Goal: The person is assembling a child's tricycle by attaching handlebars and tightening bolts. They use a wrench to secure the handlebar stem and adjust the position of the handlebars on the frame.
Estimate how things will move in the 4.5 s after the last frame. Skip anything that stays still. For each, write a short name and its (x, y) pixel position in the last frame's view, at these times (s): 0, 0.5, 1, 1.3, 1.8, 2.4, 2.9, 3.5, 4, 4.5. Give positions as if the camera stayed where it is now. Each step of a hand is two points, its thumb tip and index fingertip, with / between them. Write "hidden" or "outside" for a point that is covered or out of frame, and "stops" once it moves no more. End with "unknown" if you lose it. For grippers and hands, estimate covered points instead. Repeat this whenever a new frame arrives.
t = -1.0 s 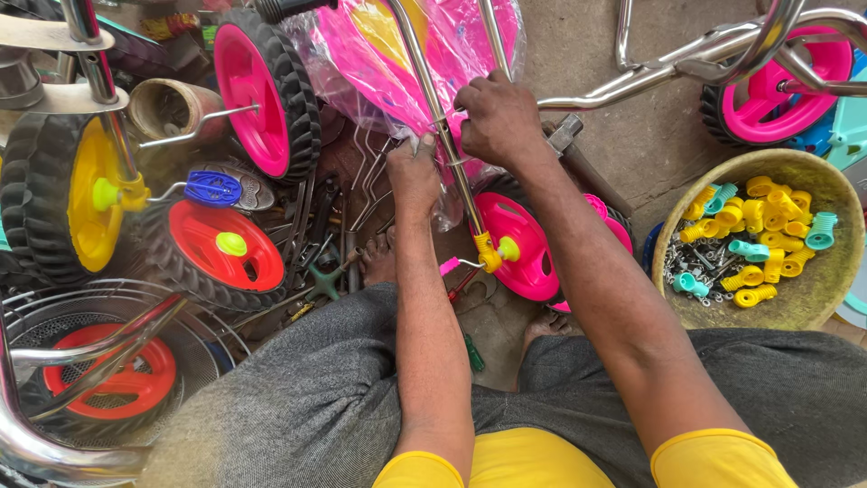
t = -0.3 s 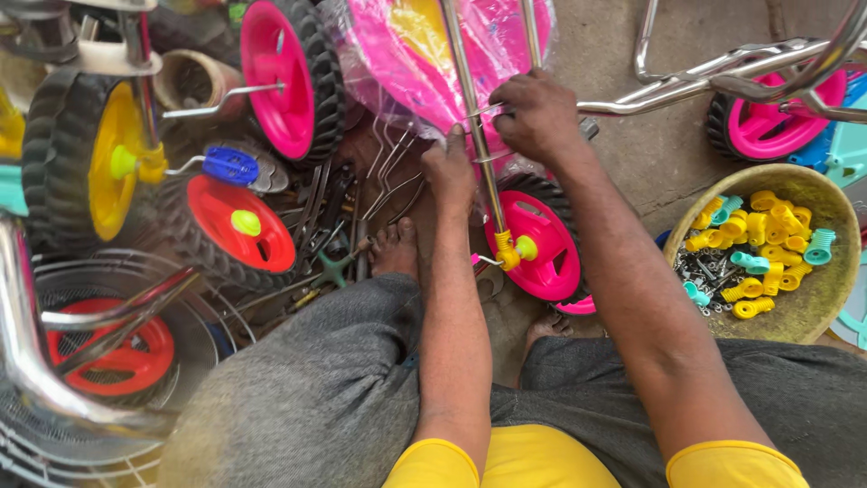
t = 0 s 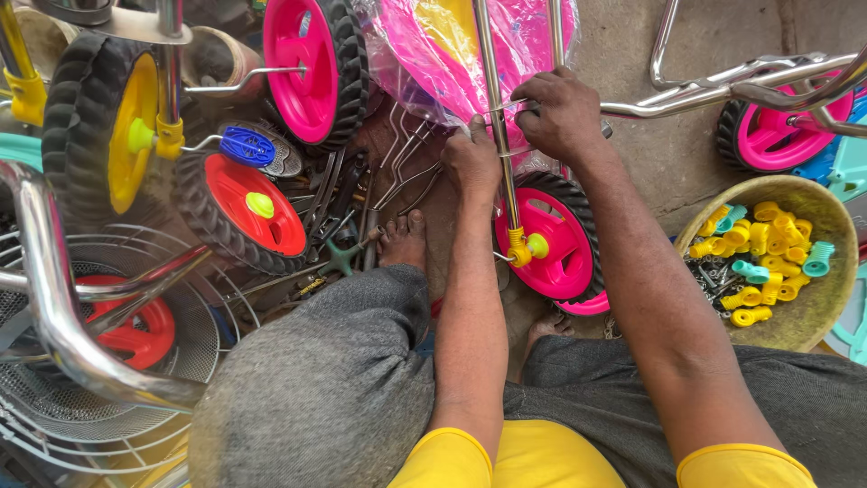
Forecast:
chrome tricycle frame with handlebars and pink wheels: (531, 160) (531, 161) (530, 164) (532, 165) (642, 112) (592, 131) (575, 146) (565, 145) stops
pink plastic panel in clear wrap: (467, 47) (471, 48) (468, 53) (470, 48) outside (528, 28) (481, 48) (479, 59) (476, 64) (494, 50)
left hand: (478, 116)/(480, 133) (482, 119)/(483, 136) (480, 125)/(486, 139) (482, 119)/(487, 138) (640, 87)/(612, 87) (554, 98)/(554, 105) (551, 123)/(536, 135) (523, 116)/(528, 136) (524, 116)/(526, 131) (529, 123)/(526, 126)
right hand: (527, 110)/(519, 98) (529, 114)/(520, 103) (527, 118)/(519, 107) (526, 120)/(523, 105) (669, 53)/(656, 31) (606, 86)/(588, 68) (582, 104)/(564, 89) (570, 99)/(563, 86) stops

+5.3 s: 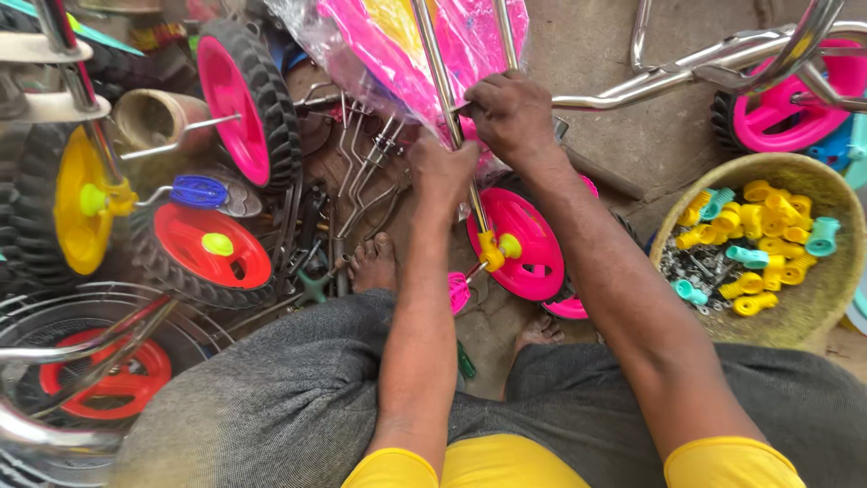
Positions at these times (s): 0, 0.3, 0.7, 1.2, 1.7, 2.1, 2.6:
pink plastic panel in clear wrap: (420, 47) (422, 43) (442, 22) (434, 27) (437, 47) (439, 30) (425, 33)
left hand: (467, 142)/(448, 148) (467, 140)/(444, 142) (461, 142)/(447, 147) (457, 132)/(441, 129) (466, 145)/(438, 149) (468, 132)/(444, 144) (463, 146)/(440, 157)

